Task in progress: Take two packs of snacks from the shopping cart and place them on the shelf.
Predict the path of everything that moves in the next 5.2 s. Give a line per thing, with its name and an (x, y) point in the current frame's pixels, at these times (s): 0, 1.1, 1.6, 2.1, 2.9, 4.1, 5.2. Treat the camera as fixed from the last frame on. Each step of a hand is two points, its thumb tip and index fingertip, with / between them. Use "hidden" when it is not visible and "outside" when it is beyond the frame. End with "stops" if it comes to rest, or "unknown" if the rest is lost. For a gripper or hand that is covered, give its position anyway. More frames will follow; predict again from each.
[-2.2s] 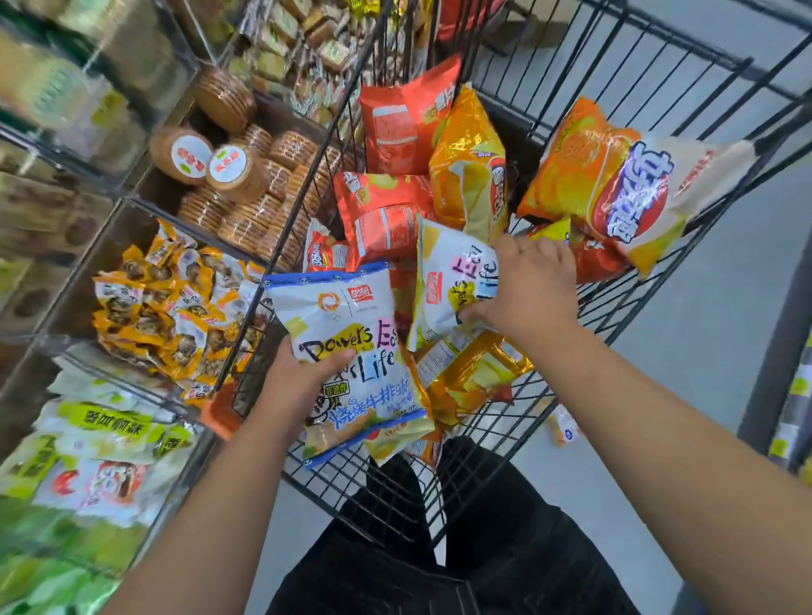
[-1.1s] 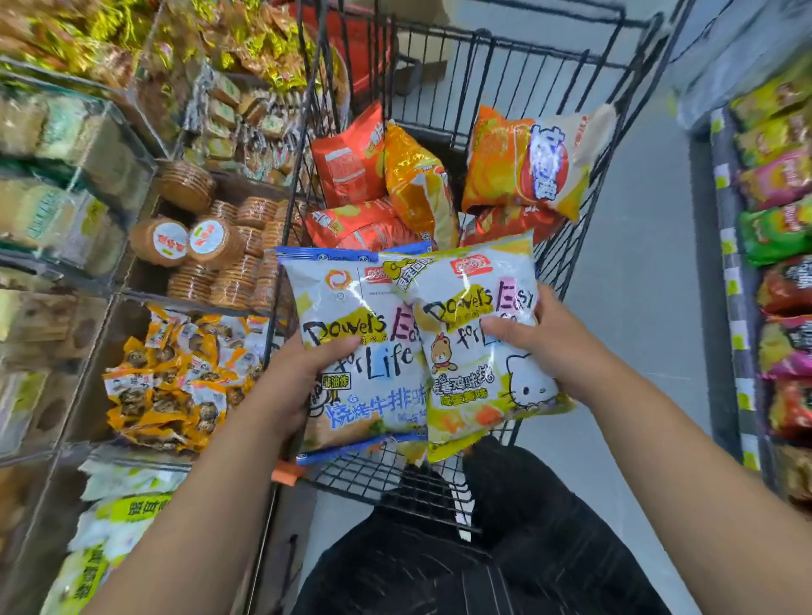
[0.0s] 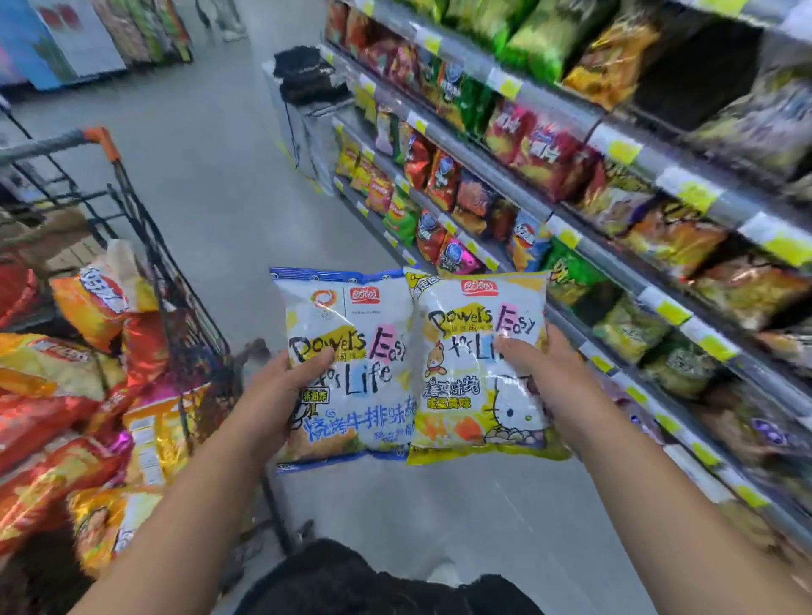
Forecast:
white snack bag with blue trim: (346, 365) outside outside outside outside outside outside
white snack bag with yellow trim: (482, 364) outside outside outside outside outside outside
left hand: (339, 350)/(347, 344) outside outside outside outside outside outside
right hand: (501, 330)/(523, 313) outside outside outside outside outside outside

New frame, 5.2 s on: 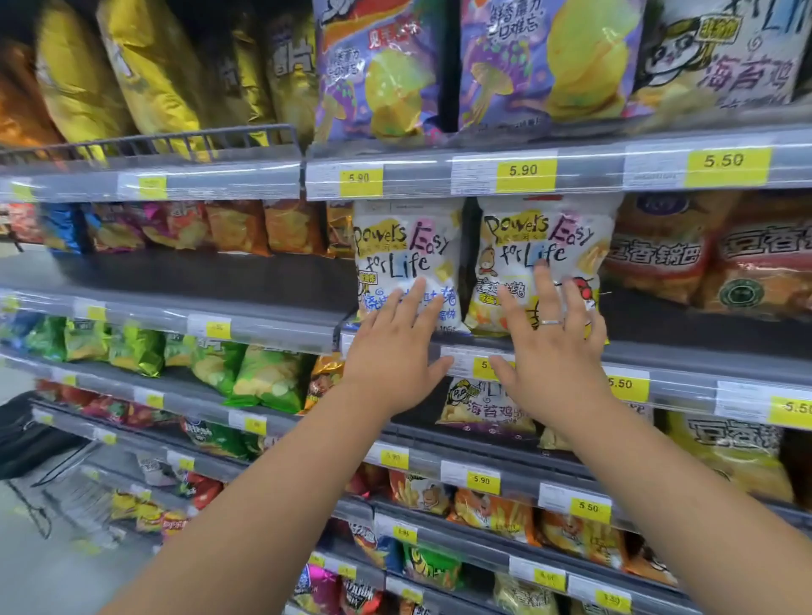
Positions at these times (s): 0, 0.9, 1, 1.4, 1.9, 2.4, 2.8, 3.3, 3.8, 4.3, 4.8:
left hand: (450, 351)/(434, 287) outside outside unknown
right hand: (489, 351)/(502, 288) outside outside unknown

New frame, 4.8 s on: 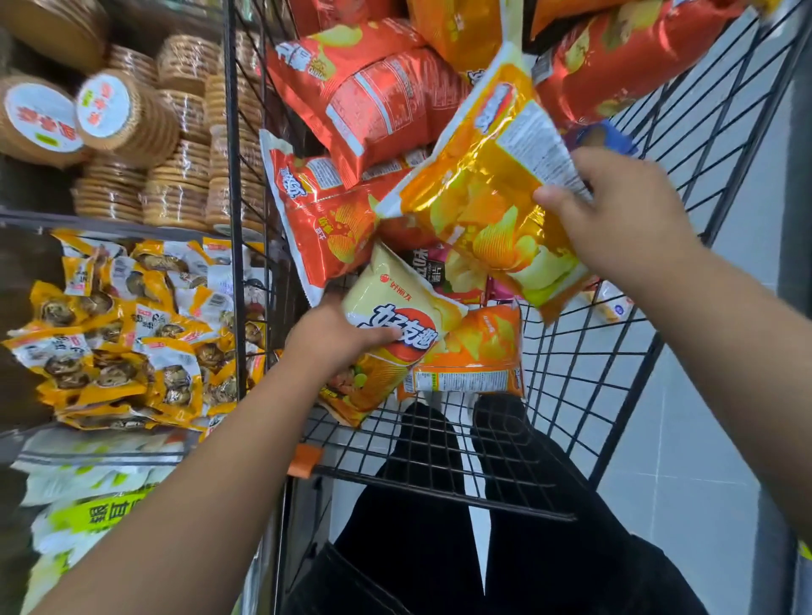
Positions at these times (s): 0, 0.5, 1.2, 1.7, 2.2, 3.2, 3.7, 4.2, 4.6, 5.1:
orange chicken-wing chip bag: (384, 334) (375, 338) (417, 332) (483, 354) outside hidden hidden hidden hidden hidden
orange chicken-wing chip bag: (495, 190) (453, 321) (540, 307) (746, 369) outside hidden hidden hidden hidden hidden
left hand: (400, 324)/(355, 293) (407, 325)/(362, 297) (438, 310)/(395, 300) (499, 302)/(449, 278) unknown
right hand: (539, 180)/(550, 191) (517, 263)/(519, 268) (531, 317)/(566, 271) outside/(788, 321) unknown

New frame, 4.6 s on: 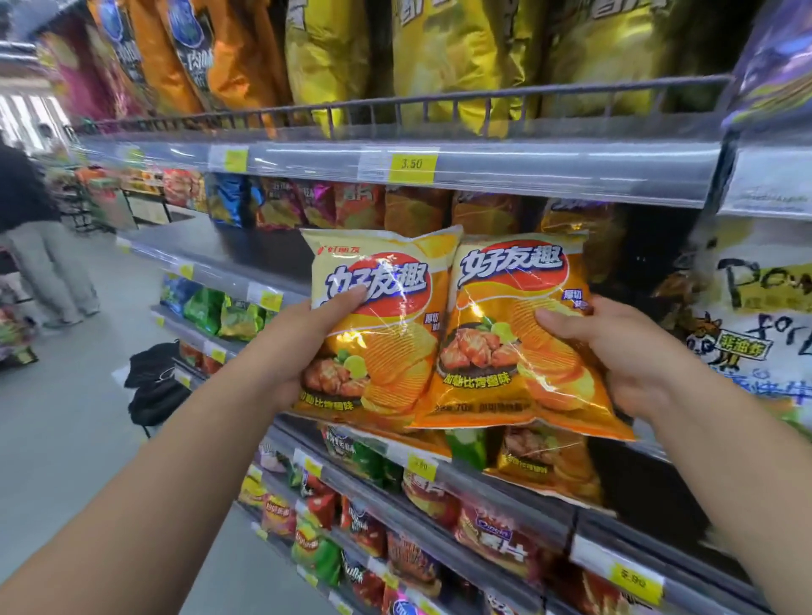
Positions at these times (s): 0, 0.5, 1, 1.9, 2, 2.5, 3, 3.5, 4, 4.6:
orange chicken-wing chip bag: (372, 332) (384, 297) (390, 270) (436, 245) (439, 245) (446, 242) (460, 239) (463, 232) stops
orange chicken-wing chip bag: (514, 332) (507, 306) (485, 295) (548, 259) (558, 255) (571, 244) (581, 245) stops
left hand: (371, 287)/(375, 308) (385, 257)/(387, 280) (397, 233)/(398, 250) (429, 209)/(432, 217) (431, 207)/(434, 214) (442, 218)/(439, 217) (451, 239)/(441, 215) (459, 231)/(440, 211) (460, 249)/(446, 216) (458, 255)/(446, 222)
right hand: (526, 310)/(528, 296) (515, 290)/(514, 302) (472, 277)/(486, 290) (521, 302)/(575, 262) (532, 295)/(583, 261) (554, 275)/(613, 250) (553, 273)/(605, 259) (567, 277)/(619, 265) (569, 276)/(617, 261) (556, 288)/(612, 271)

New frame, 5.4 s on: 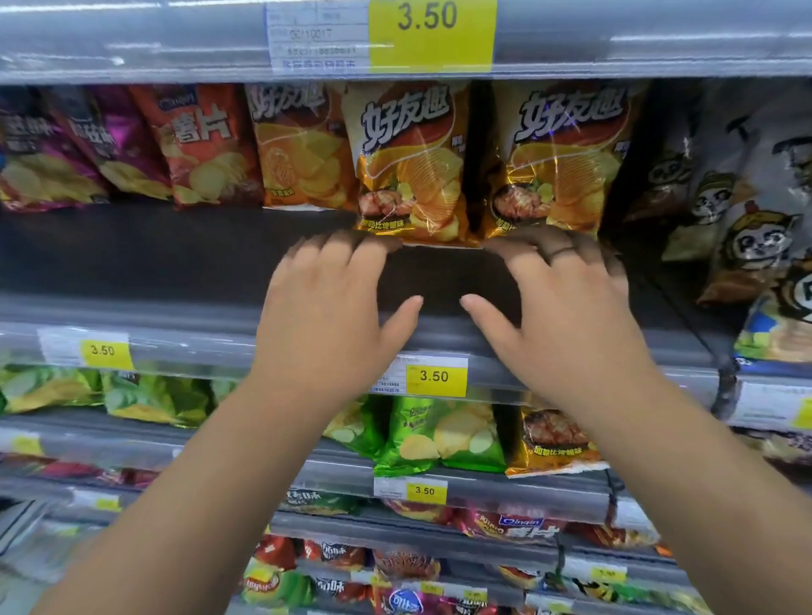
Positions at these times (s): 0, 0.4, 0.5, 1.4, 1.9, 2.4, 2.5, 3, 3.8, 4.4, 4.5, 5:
left hand: (411, 298)/(378, 254) (425, 435)/(369, 380) (423, 503)/(361, 448) unknown
right hand: (466, 301)/(486, 249) (468, 417)/(456, 352) (475, 480)/(446, 404) unknown

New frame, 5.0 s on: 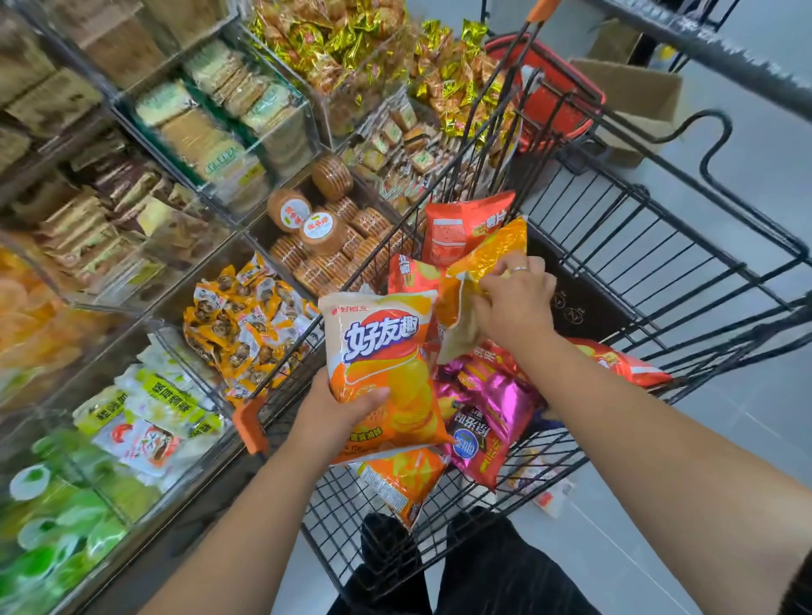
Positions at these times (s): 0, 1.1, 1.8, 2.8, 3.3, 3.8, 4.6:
orange chip bag with pale top: (383, 373) (359, 387) (355, 416) (501, 524) outside outside hidden
orange chicken-wing chip bag: (476, 281) (467, 344) (475, 401) outside outside outside hidden
left hand: (385, 384)/(349, 361) (365, 385)/(336, 378) (357, 444)/(338, 408) outside/(510, 537) outside unknown
right hand: (473, 284)/(485, 287) (466, 324)/(473, 306) (466, 337)/(482, 349) outside outside unknown

